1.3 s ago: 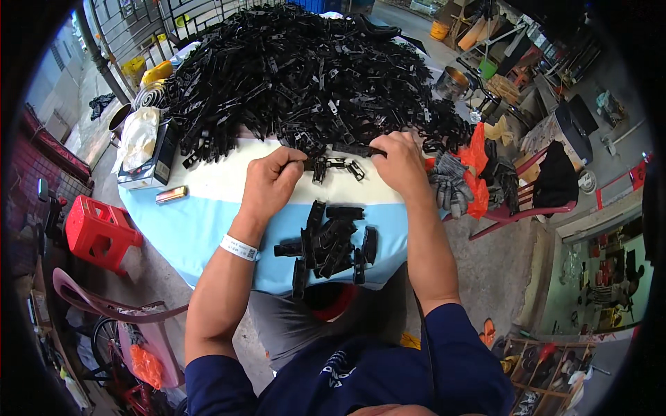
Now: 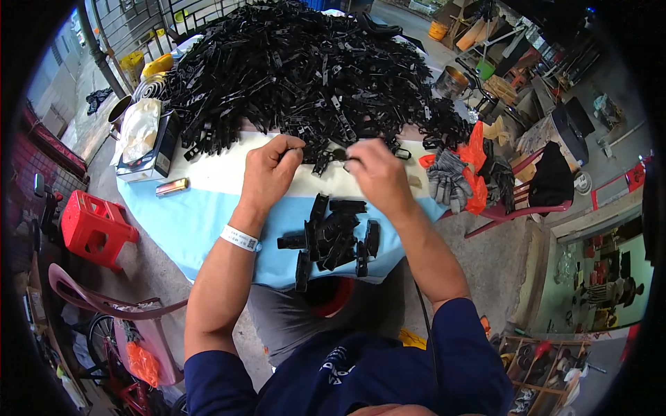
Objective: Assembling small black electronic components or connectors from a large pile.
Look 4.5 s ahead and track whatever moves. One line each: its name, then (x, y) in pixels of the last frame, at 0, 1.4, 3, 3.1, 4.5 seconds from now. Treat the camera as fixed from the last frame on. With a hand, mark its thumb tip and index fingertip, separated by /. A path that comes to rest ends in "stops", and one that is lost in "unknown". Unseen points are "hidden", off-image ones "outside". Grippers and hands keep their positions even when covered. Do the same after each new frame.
flat black plastic strip: (342, 156) (328, 159) hidden hidden hidden
left hand: (296, 152)/(300, 145) (310, 173)/(319, 152) (265, 159)/(274, 145) (268, 162)/(279, 148) (270, 156)/(280, 138)
right hand: (351, 166)/(351, 154) (344, 157)/(337, 147) (352, 163)/(342, 157) (358, 153)/(349, 147) (360, 157)/(354, 148)

